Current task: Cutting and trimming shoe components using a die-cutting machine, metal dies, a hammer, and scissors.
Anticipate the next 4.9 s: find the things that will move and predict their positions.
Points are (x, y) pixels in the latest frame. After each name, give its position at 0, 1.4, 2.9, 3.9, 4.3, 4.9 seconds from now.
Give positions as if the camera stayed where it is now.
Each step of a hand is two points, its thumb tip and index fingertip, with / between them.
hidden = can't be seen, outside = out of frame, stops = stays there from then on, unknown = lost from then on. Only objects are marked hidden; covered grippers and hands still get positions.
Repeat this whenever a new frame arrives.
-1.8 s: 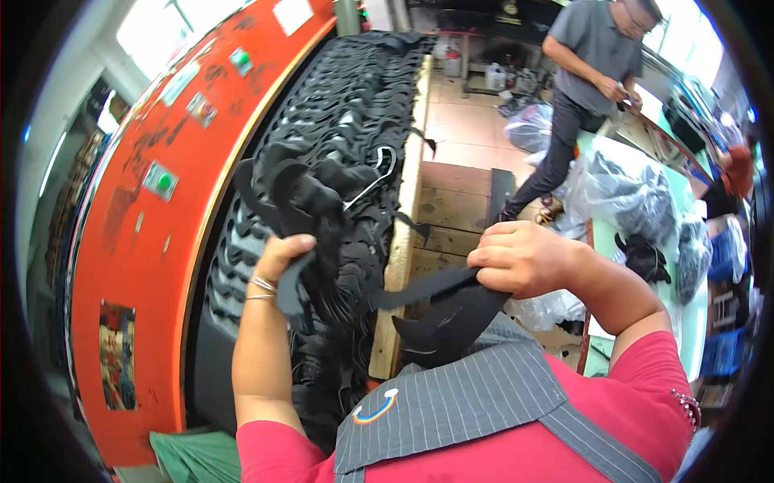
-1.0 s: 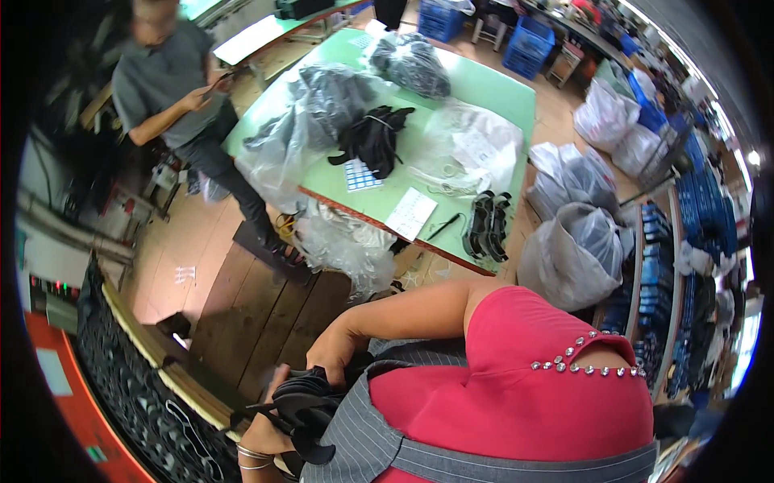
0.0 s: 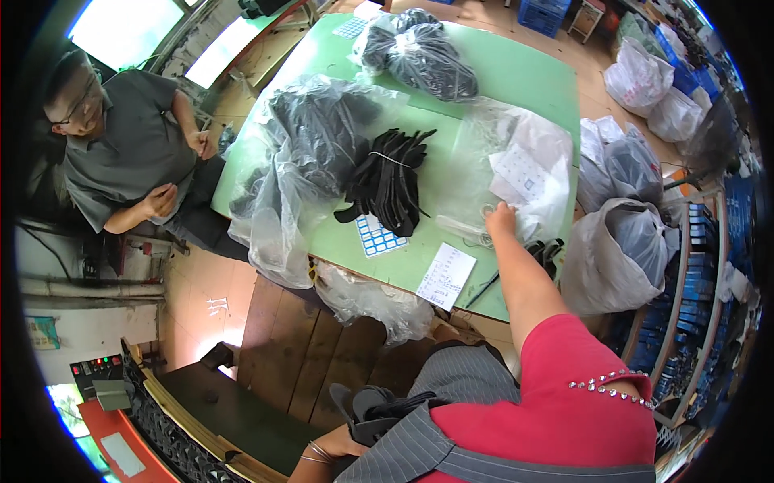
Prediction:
bundle of black curved shoe pieces: (377, 411) (373, 442) (405, 451) (368, 442) (371, 435) (350, 430)
thin white rubber band: (489, 214) hidden (360, 407) (382, 439) (393, 430) (352, 474)
left hand: (375, 454)/(389, 428) (377, 480)/(374, 442) (401, 472)/(366, 446) (365, 460)/(369, 439) (373, 462)/(377, 435) (337, 437)/(345, 427)
right hand: (487, 211)/(496, 207) (372, 420)/(362, 408) (355, 382)/(356, 399) (396, 426)/(397, 396) (404, 419)/(433, 379) (385, 478)/(383, 468)

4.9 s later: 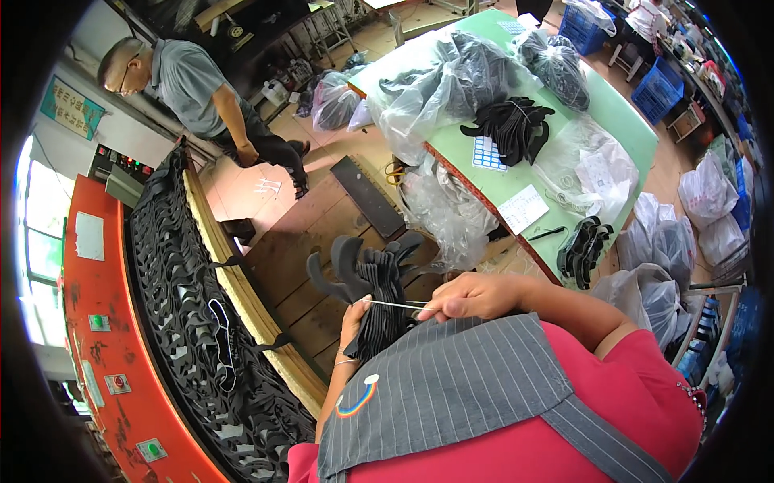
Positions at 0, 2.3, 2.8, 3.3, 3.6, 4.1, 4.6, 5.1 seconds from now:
curved metal cutting die: (223, 345) (223, 345) (238, 335) (227, 467) outside outside outside outside
sliding tray with black die-cut sheets: (193, 320) (193, 320) (193, 320) (193, 320) (193, 320) (193, 320) (254, 419) (252, 416)
left hand: (363, 300)/(375, 296) outside outside outside outside outside stops
right hand: (445, 306)/(426, 318) (236, 303)/(208, 292) (252, 301)/(231, 298) (246, 449)/(240, 443) outside outside outside outside

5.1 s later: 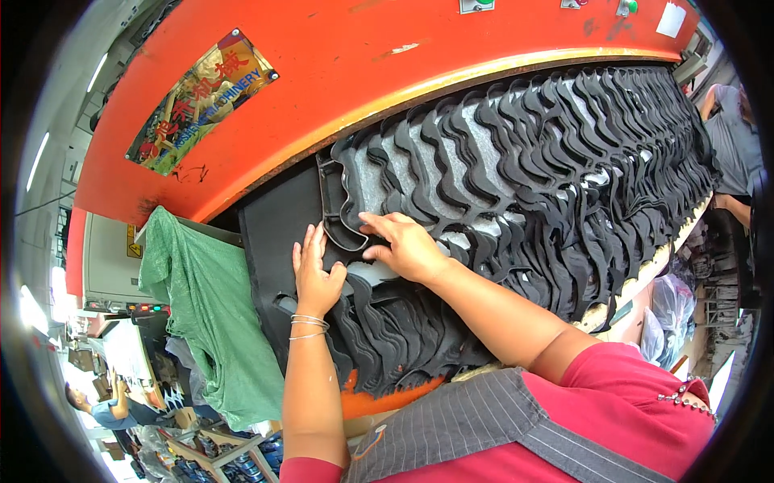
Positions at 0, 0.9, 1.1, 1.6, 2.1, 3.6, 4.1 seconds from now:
curved metal cutting die: (339, 202) hidden hidden hidden hidden (392, 319) (384, 304)
sliding tray with black die-cut sheets: (508, 211) (557, 220) (557, 220) (557, 220) (527, 243) (577, 274) (577, 274)
left hand: (338, 265)/(320, 224) (372, 224)/(355, 190) (541, 196)/(540, 173) (606, 110)/(590, 124) (488, 356)/(480, 357) (384, 393)/(380, 382) (392, 372)/(390, 371)
right hand: (369, 258)/(363, 215) (579, 120)/(588, 83) (651, 75)/(658, 63) (678, 44)/(677, 50) (514, 376)/(507, 346) (412, 375)/(422, 368) (401, 377)/(401, 372)

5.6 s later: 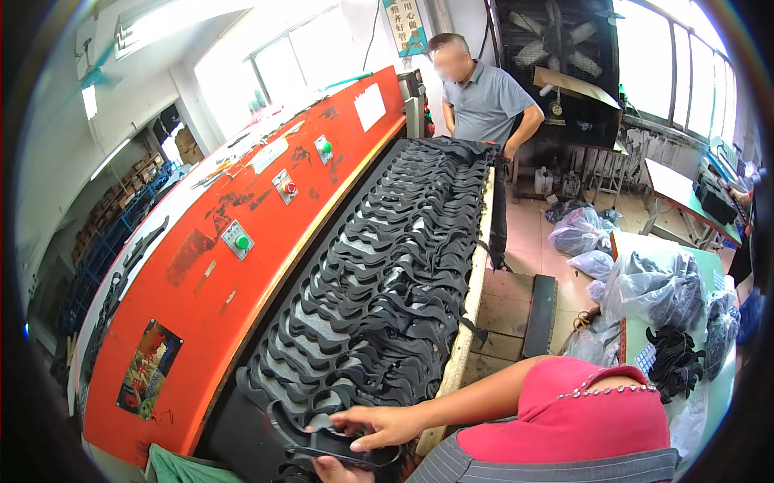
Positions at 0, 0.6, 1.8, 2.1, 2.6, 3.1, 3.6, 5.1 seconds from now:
curved metal cutting die: (324, 440) (303, 444) (352, 342) (355, 308) (354, 307) (343, 299) stops
single black curved shoe piece: (252, 389) (252, 389) (252, 389) (252, 389) (229, 404) (228, 411) (261, 405) (243, 404)
stack of black curved shoe pieces: (327, 444) (313, 452) (361, 454) stops
left hand: (332, 456)/(336, 439) (333, 452)/(312, 435) (322, 447)/(304, 435) (275, 418)/(264, 414) (243, 403)/(245, 406) (238, 410)/(241, 416) (264, 420)/(261, 415) (279, 419)/(264, 416)
right hand: (356, 448)/(329, 422) (358, 466)/(334, 442) (390, 330)/(369, 312) (384, 303)/(364, 285) (386, 292)/(362, 282) (340, 319)/(316, 300) (283, 417)/(283, 411) (212, 154)/(219, 156)

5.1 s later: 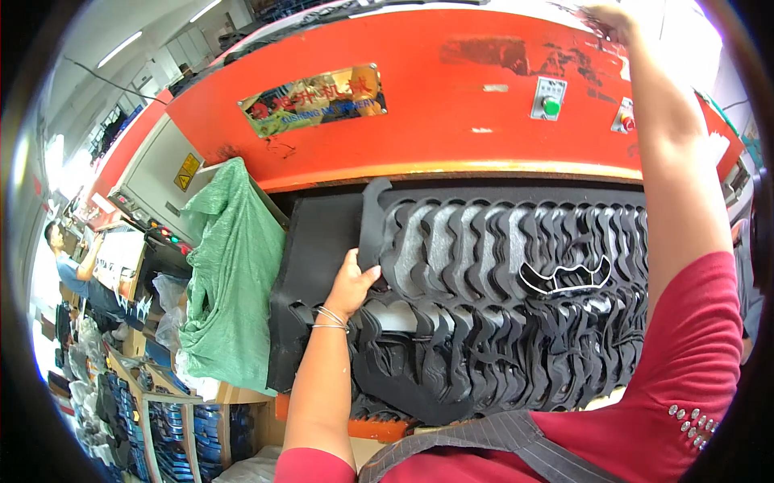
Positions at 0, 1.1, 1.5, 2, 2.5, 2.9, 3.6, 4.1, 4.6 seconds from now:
metal scissors: hidden (428, 298) (429, 303) (418, 286) (428, 302) (413, 298) hidden hidden hidden
single black curved shoe piece: (373, 229) (391, 227) (389, 225) (382, 228) (365, 223) (336, 218) (419, 369) stops
left hand: (380, 267)/(371, 245) (385, 259)/(377, 251) (384, 259)/(376, 251) (378, 260)/(371, 253) (372, 247)/(374, 243) (359, 244)/(359, 243) (355, 331)/(360, 311) (324, 296)/(329, 278) (358, 287)/(361, 270)
right hand: (579, 6)/(583, 15) (423, 297)/(455, 329) (418, 301)/(454, 335) (402, 285)/(431, 313) (420, 339)/(465, 309) (417, 330)/(453, 301) outside (599, 330)/(591, 292) (591, 294)/(594, 281)

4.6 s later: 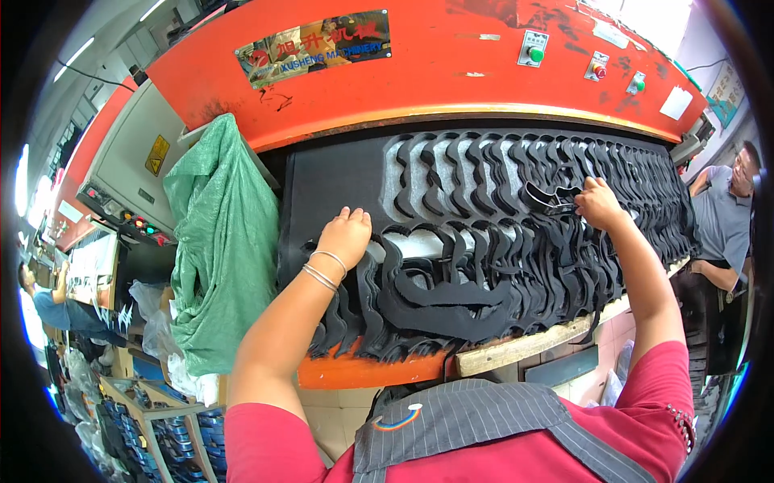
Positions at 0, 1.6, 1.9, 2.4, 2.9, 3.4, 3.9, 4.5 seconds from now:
curved metal cutting die: (559, 198) (363, 182) (362, 189) (364, 170) hidden hidden hidden (370, 198)
sliding tray with black die-cut sheets: (508, 229) (493, 219) (498, 214) (523, 183) (523, 183) (517, 159) (496, 179) (495, 233)
left hand: (361, 235)/(361, 218) (349, 205)/(345, 187) (346, 205)/(344, 187) (343, 155)/(339, 150) (563, 68)/(554, 77) (482, 226)/(469, 232) (484, 256)/(475, 258) (356, 254)/(350, 234)
right hand: (578, 217)/(579, 205) (379, 247)/(369, 214) (376, 247)/(366, 214) (468, 155)/(475, 108) (654, 81)/(658, 81) (563, 198)/(556, 177) (506, 273)/(503, 247) (375, 253)/(382, 248)

